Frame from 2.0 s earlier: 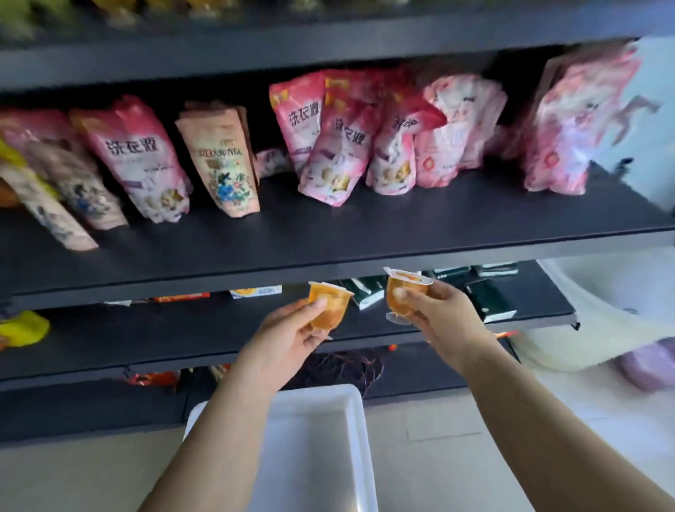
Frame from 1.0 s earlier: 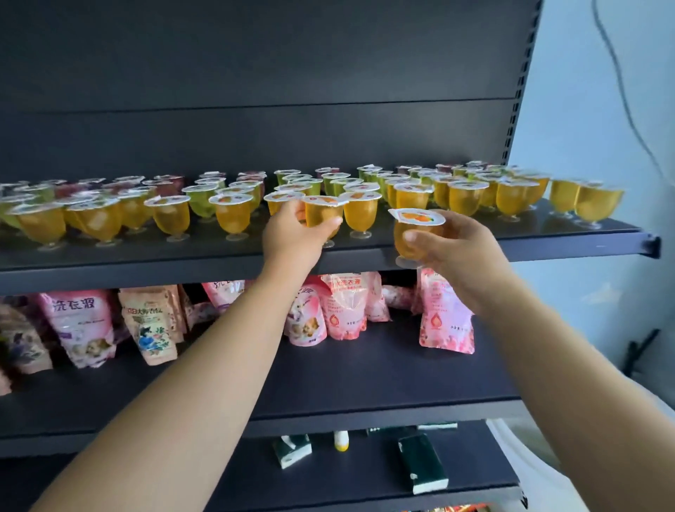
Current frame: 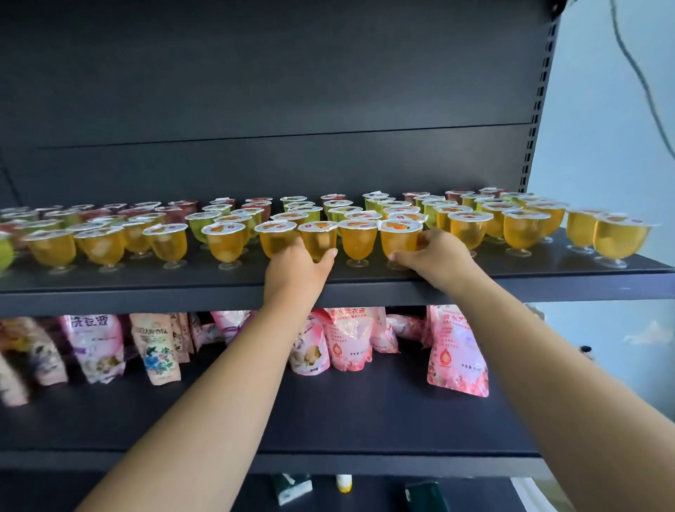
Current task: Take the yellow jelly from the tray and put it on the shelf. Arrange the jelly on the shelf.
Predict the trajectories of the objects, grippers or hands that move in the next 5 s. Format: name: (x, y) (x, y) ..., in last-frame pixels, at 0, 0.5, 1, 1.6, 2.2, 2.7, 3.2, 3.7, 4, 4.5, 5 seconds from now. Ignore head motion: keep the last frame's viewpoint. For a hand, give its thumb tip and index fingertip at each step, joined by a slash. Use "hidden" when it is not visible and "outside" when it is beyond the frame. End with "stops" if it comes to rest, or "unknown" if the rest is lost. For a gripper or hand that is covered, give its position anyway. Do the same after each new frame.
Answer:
left hand: (331, 243)/(305, 250) (260, 305)/(248, 285) outside unknown
right hand: (389, 248)/(412, 236) (360, 276)/(367, 252) (102, 430)/(131, 397) outside outside outside outside outside outside outside outside

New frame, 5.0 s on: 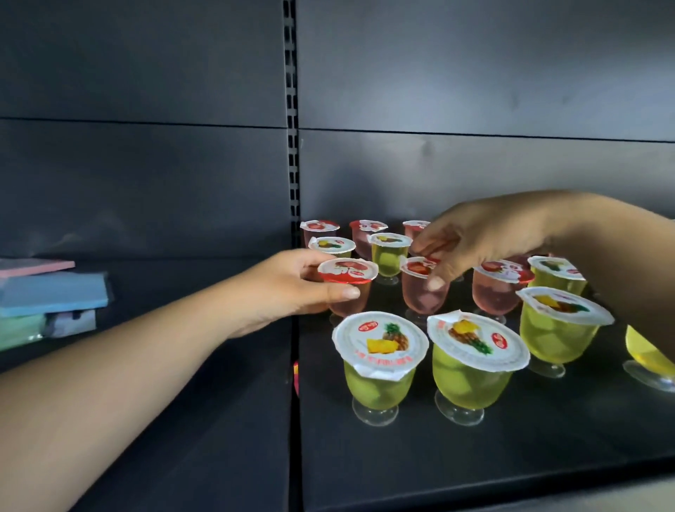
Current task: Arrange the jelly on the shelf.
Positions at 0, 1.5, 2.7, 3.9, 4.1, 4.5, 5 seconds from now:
green jelly cup: (379, 364) (379, 364) (379, 364) (356, 374) (354, 379) stops
green jelly cup: (472, 364) (472, 364) (472, 364) (460, 373) stops
red jelly cup: (347, 285) (342, 286) (342, 286) (342, 286) (342, 286) (342, 283) (331, 285)
red jelly cup: (424, 286) (409, 288) (409, 288) (409, 288) (409, 288) (403, 288) (393, 291)
left hand: (358, 295)/(366, 276) (349, 239)/(335, 259) (309, 198)/(303, 214) (401, 425)/(376, 311) (370, 297)/(322, 237) (365, 287)/(357, 260) (361, 291)/(355, 263)
right hand: (416, 286)/(402, 260) (376, 253)/(389, 255) (367, 216)/(389, 213) (457, 419)/(413, 337) (476, 282)/(467, 283) (384, 281)/(385, 286) (380, 272)/(382, 269)

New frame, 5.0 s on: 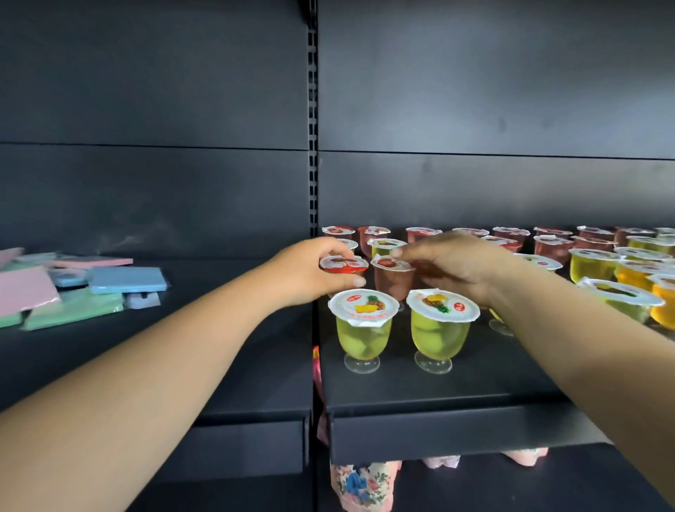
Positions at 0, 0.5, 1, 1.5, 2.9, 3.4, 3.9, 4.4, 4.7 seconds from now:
green jelly cup: (538, 263) (538, 263) (513, 302) (514, 309) (514, 316) stops
green jelly cup: (619, 300) (619, 300) (619, 312) (606, 312) (579, 319) stops
red jelly cup: (478, 271) (478, 271) hidden hidden (484, 272) (457, 280) (444, 277) stops
green jelly cup: (531, 273) (531, 273) (531, 273) (531, 273) (529, 273) (516, 276) (500, 275) stops
left hand: (367, 274)/(363, 255) (515, 276)/(505, 250) (542, 300)/(553, 274) (539, 308)/(544, 283) (518, 259)/(491, 245) (476, 279)/(481, 256) (471, 263)/(457, 244) (386, 221)/(380, 215) (387, 229)/(369, 221)
right hand: (383, 260)/(385, 259) (564, 265)/(566, 237) (583, 290)/(615, 253) (576, 296)/(600, 252) (535, 259)/(539, 268) (518, 270)/(503, 267) (516, 268)/(491, 261) (449, 218)/(448, 215) (417, 230)/(423, 222)

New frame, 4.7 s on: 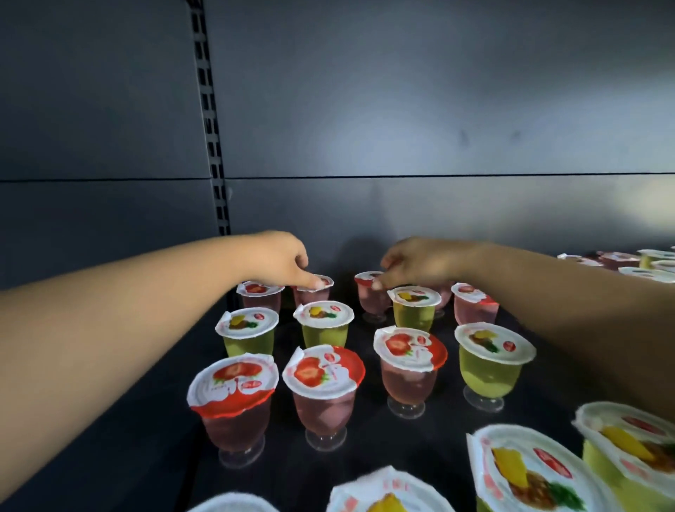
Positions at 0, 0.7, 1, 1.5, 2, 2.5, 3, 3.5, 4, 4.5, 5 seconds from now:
red jelly cup: (235, 406) (235, 406) (235, 406) (235, 406) (235, 406) (235, 406) (235, 406) (233, 410) (241, 370) (250, 371) (214, 439)
red jelly cup: (324, 393) (324, 393) (324, 393) (324, 393) (324, 393) (324, 393) (324, 393) (324, 393) (324, 393) (327, 382) (340, 343)
red jelly cup: (409, 367) (409, 367) (409, 367) (409, 367) (409, 367) (409, 367) (409, 367) (409, 361) (425, 353) stops
left hand: (327, 283)/(306, 269) (298, 290)/(291, 267) (271, 300)/(273, 276) (286, 317)/(282, 289) (269, 331)/(277, 298) (347, 330)/(326, 311) (349, 303)/(337, 284) (246, 440)/(277, 360) (262, 376)/(272, 328) (273, 369)/(274, 317) (244, 507)/(276, 388)
right hand: (368, 282)/(377, 265) (385, 274)/(391, 257) (413, 283)/(410, 269) (390, 268)/(405, 272) (391, 302)/(419, 305) (457, 300)/(463, 286) (415, 274)/(423, 240) (394, 378)/(364, 328) (344, 374)/(333, 310) (318, 392)/(307, 345) (299, 394)/(334, 343)

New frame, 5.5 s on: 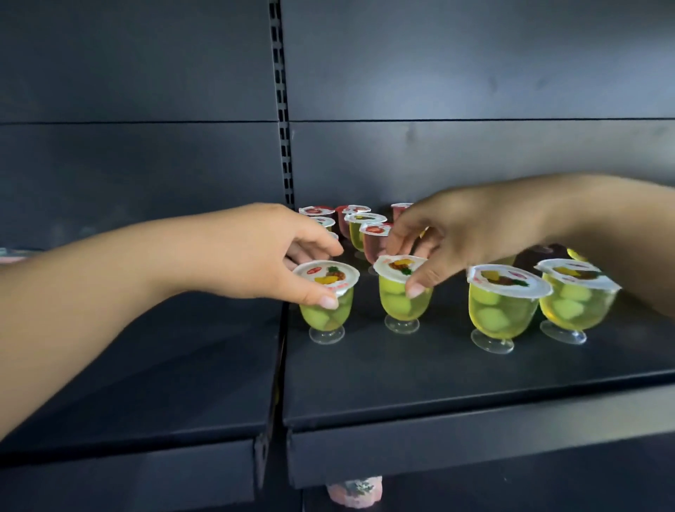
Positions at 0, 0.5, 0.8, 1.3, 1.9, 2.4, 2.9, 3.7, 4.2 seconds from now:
green jelly cup: (326, 298) (326, 272) stops
green jelly cup: (404, 289) (393, 260) stops
green jelly cup: (503, 304) (503, 304) (494, 305) (378, 321) (317, 318) (305, 315) stops
green jelly cup: (576, 296) (576, 296) (568, 297) (481, 308) (418, 309) stops
green jelly cup: (494, 250) (494, 250) (494, 250) hidden hidden (492, 253) (502, 240) (505, 229) (505, 229)
left hand: (345, 311)/(360, 258) (395, 270)/(372, 240) (550, 287)/(520, 240) (414, 332)/(426, 298) (344, 337)/(358, 295) (429, 224)/(415, 219) (468, 242)/(467, 223) (570, 198)/(539, 200) outside
right hand: (395, 302)/(381, 269) (454, 251)/(446, 240) (674, 291)/(543, 266) (529, 325)/(462, 287) (439, 326)/(392, 286) (487, 245)/(490, 227) (493, 227)/(500, 208) (672, 196)/(663, 187) outside

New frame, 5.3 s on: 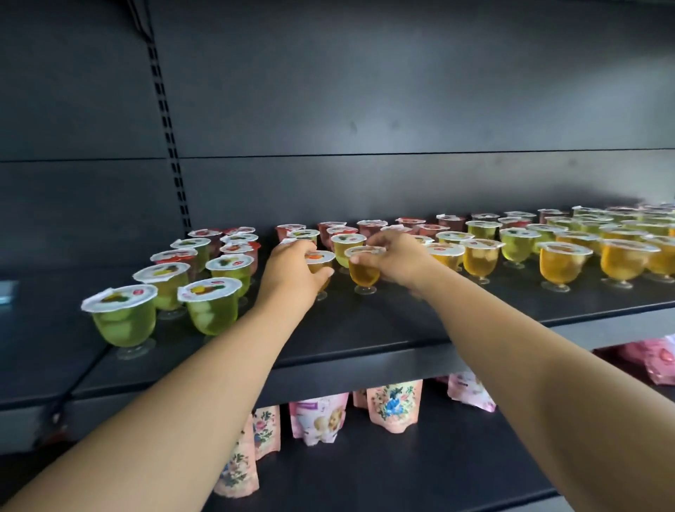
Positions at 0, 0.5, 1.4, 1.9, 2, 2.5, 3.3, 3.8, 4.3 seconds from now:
yellow jelly cup: (317, 269) (308, 265) (303, 265) (303, 265) (303, 265) (303, 265) (303, 265) (303, 265) hidden
yellow jelly cup: (445, 257) (445, 257) (450, 260) (310, 297) (303, 299) (318, 298) stops
yellow jelly cup: (481, 258) (481, 258) (480, 264) (382, 293) (366, 295) (374, 289) stops
left hand: (328, 260)/(312, 239) (316, 259)/(300, 241) (458, 255)/(449, 236) (321, 289)/(315, 264) (314, 293)/(309, 270) (343, 296)/(321, 247) (508, 280)/(467, 268) (541, 283)/(495, 259) (568, 261)/(544, 235)
right hand: (345, 255)/(362, 240) (338, 247)/(359, 235) (471, 255)/(473, 240) (369, 287)/(369, 264) (352, 289)/(354, 266) (362, 295)/(375, 248) (556, 260)/(584, 225) (637, 254)/(649, 223) (628, 255)/(611, 232)

